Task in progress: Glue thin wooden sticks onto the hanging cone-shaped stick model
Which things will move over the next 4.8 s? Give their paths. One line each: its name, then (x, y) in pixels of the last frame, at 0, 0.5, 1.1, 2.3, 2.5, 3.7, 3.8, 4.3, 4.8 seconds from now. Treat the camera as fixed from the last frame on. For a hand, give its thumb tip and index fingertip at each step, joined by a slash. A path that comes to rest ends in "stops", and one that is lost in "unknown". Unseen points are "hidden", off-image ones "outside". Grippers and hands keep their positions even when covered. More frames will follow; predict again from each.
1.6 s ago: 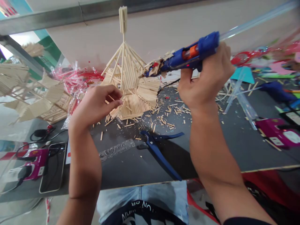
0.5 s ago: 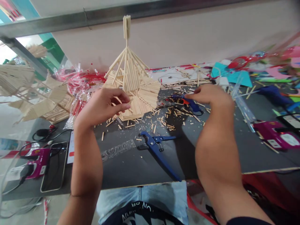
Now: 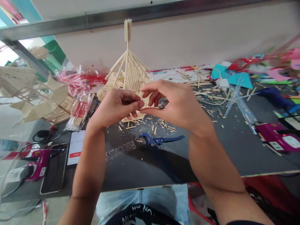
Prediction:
short thin wooden stick: (142, 103) (143, 84) (144, 85) (139, 85) (142, 80) stops
left hand: (145, 105)/(143, 109) (130, 92)/(128, 95) (136, 95)/(136, 99) (131, 94)/(131, 98) (127, 93)/(126, 96) (133, 77)/(126, 76) (132, 78)/(126, 76) stops
right hand: (142, 111)/(139, 97) (145, 93)/(140, 75) (148, 95)/(140, 76) (143, 95)/(138, 75) (144, 89)/(145, 69) (138, 88)/(145, 76) (138, 88)/(145, 76) stops

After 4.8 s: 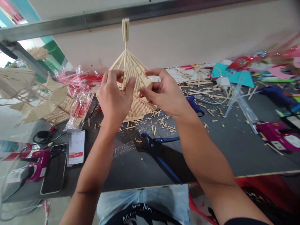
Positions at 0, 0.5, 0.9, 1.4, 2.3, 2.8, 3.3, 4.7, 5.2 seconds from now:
short thin wooden stick: (142, 81) (147, 77) (145, 80) (143, 85) (144, 84) (143, 87) (144, 88) (139, 129) (135, 128)
left hand: (132, 80)/(125, 77) (130, 82)/(129, 85) (149, 107)/(153, 112) (140, 91)/(147, 94) (142, 90)/(143, 93) (142, 92)/(142, 96) (143, 93)/(143, 97) (136, 133)/(135, 138) (132, 132)/(132, 137)
right hand: (137, 90)/(145, 76) (146, 81)/(149, 76) (148, 81)/(147, 80) (148, 83)/(146, 82) (147, 83)/(144, 84) (144, 85)/(144, 85) (143, 84)/(144, 85) (143, 130)/(138, 133) (151, 122)/(153, 122)

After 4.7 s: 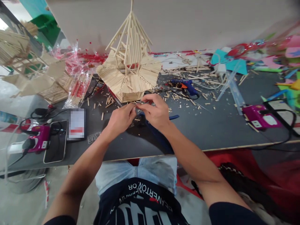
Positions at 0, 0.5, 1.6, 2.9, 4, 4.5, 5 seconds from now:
blue-handled cutter: (157, 129) (157, 129) (157, 129) (155, 127) (158, 117) (168, 117) (168, 117)
short thin wooden stick: (137, 105) (133, 106) (136, 107) (137, 108) (139, 110) stops
right hand: (140, 105)/(136, 109) (149, 97)/(150, 98) (163, 87)/(164, 89) (160, 135)/(160, 120) (153, 124)/(157, 114) (141, 112)/(140, 114) (143, 111)/(141, 111)

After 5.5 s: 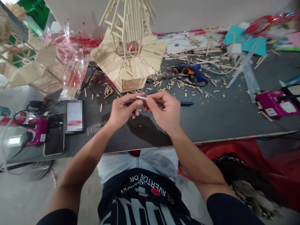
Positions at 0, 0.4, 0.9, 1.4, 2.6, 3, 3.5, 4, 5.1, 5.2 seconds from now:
blue-handled cutter: (180, 105) (180, 105) (180, 105) (180, 105) (153, 112) (153, 113) (152, 114) (152, 115) (151, 118) (151, 119)
short thin wooden stick: (141, 97) (131, 99) (139, 99) (141, 97) (144, 98) (144, 98) (144, 101) stops
left hand: (144, 103)/(144, 97) (133, 92)/(134, 94) (136, 102)/(139, 103) (135, 102)/(139, 97) (139, 105)/(141, 100) (139, 105)/(141, 101) (140, 106)/(141, 103) (141, 107)/(142, 105) stops
right hand: (146, 100)/(147, 101) (147, 95)/(145, 96) (142, 99)/(141, 100) (156, 127)/(174, 102) (160, 125)/(150, 119) (160, 127)/(150, 119) (159, 130)/(150, 119) (158, 132)/(150, 118) (150, 136)/(147, 124) (151, 136)/(147, 124)

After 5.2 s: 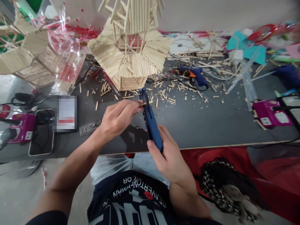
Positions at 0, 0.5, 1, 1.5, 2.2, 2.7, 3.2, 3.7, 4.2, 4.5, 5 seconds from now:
blue-handled cutter: (151, 122) (152, 122) (148, 116) (146, 112) (142, 110) (153, 114) (170, 114) stops
short thin wooden stick: (143, 104) (144, 104) (142, 101) (140, 101) (137, 99) (131, 96) (146, 117) (148, 92) (154, 42) (147, 32) (145, 42)
left hand: (142, 108)/(142, 107) (141, 108)/(143, 107) (139, 104)/(139, 105) (138, 103)/(136, 102) (134, 101)/(133, 102) (125, 97)/(129, 98) (138, 116)/(142, 118) (164, 99)/(165, 105) (150, 50)/(154, 44) (147, 35)/(147, 47) (141, 39)/(142, 51)
right hand: (149, 140)/(145, 127) (149, 140)/(145, 127) (149, 133)/(145, 133) (147, 128)/(143, 130) (144, 126)/(143, 132) (156, 131)/(156, 132) (172, 123)/(189, 114) (174, 102)/(172, 90) (153, 54)/(154, 34) (146, 43)/(145, 24) (144, 55)/(139, 35)

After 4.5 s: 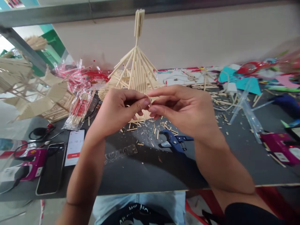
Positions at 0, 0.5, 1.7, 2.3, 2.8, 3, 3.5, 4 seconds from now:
short thin wooden stick: (150, 102) (148, 107) (147, 111) (156, 106) (152, 109) (151, 112) (147, 111) (147, 109)
left hand: (149, 103)/(150, 110) (145, 104)/(146, 111) (144, 109)/(146, 113) (145, 113)/(146, 117) (154, 111)/(153, 116) (152, 112)/(151, 114) (148, 112)/(147, 117) (146, 110)/(146, 116)
right hand: (149, 110)/(147, 97) (148, 117)/(143, 101) (148, 118)/(146, 109) (153, 117)/(156, 103) (151, 117)/(152, 104) (151, 119)/(152, 107) (148, 121)/(148, 108) (148, 118)/(149, 106)

